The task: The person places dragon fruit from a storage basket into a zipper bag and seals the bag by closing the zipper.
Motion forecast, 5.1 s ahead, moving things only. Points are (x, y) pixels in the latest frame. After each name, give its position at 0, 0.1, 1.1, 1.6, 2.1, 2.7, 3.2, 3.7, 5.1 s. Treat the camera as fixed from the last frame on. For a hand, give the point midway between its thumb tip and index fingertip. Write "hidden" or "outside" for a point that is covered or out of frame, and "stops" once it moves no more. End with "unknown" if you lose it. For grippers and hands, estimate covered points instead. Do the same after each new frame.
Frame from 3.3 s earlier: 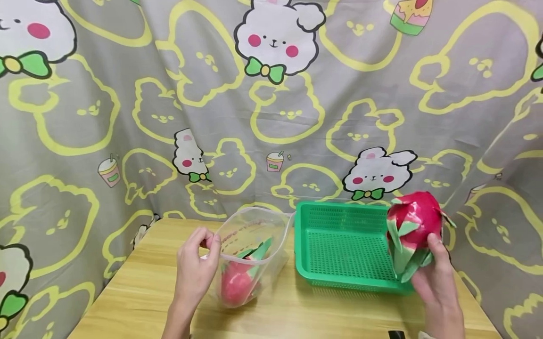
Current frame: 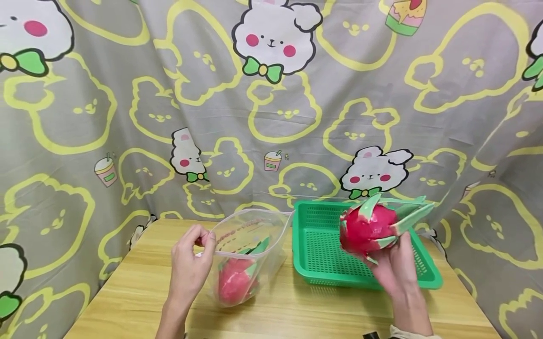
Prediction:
red dragon fruit with green leaves: (372, 228) (370, 225) (351, 217) (306, 202) (256, 214) (255, 233) (254, 241) (254, 251) (256, 261)
clear plastic zipper bag: (246, 256) (246, 257) (249, 257) (248, 259) (245, 266) stops
right hand: (389, 215) (394, 214) (368, 207) (312, 204) (264, 213) (251, 232) (248, 239) (246, 245) (250, 256)

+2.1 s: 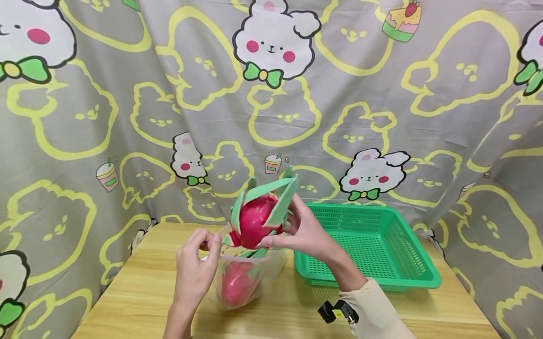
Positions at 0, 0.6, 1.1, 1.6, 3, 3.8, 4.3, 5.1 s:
red dragon fruit with green leaves: (259, 218) (258, 236) (256, 244) (257, 254) (259, 263) (252, 272) (260, 267) (264, 266)
right hand: (267, 216) (255, 235) (251, 241) (249, 248) (253, 258) (240, 273) (260, 255) (298, 248)

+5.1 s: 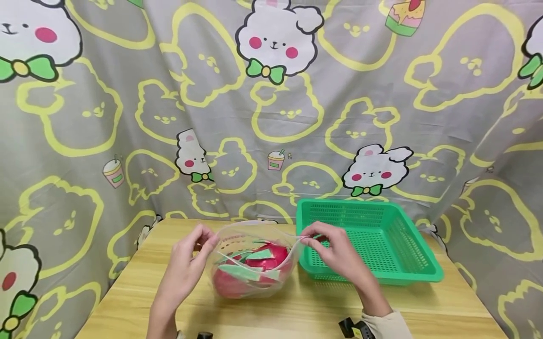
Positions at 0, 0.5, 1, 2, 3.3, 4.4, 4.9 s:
red dragon fruit with green leaves: (268, 260) (270, 258) (272, 256) (269, 259) (269, 244) stops
clear plastic zipper bag: (255, 261) (253, 259) (255, 254) (256, 263) (256, 249) (255, 252) (255, 254)
red dragon fruit with green leaves: (231, 281) (233, 276) (240, 276) (243, 251) (243, 227) stops
left hand: (216, 243) (207, 246) (206, 227) (213, 259) (218, 270) (210, 269) (209, 269)
right hand: (301, 243) (305, 226) (304, 212) (295, 255) (275, 279) (264, 303) (221, 301)

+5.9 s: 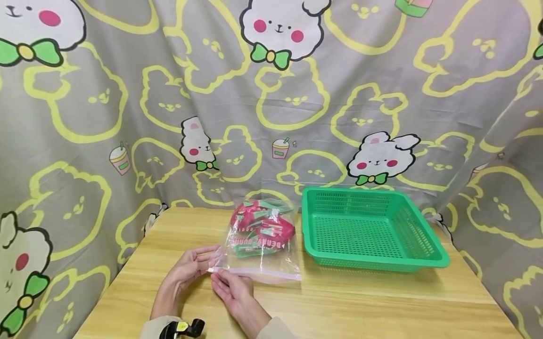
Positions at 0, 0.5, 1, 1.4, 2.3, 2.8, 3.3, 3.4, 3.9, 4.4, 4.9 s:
right hand: (217, 272) (212, 270) (211, 269) (211, 270) (213, 271) (217, 271) (223, 272) (225, 272) (234, 273) (242, 274) (252, 275)

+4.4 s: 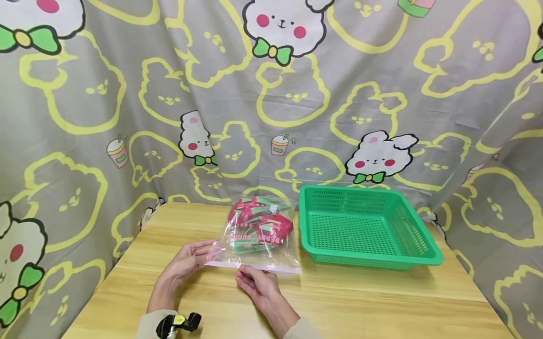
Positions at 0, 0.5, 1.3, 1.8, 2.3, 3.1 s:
right hand: (240, 269) (250, 270) (264, 272) (269, 273) (277, 274) unknown

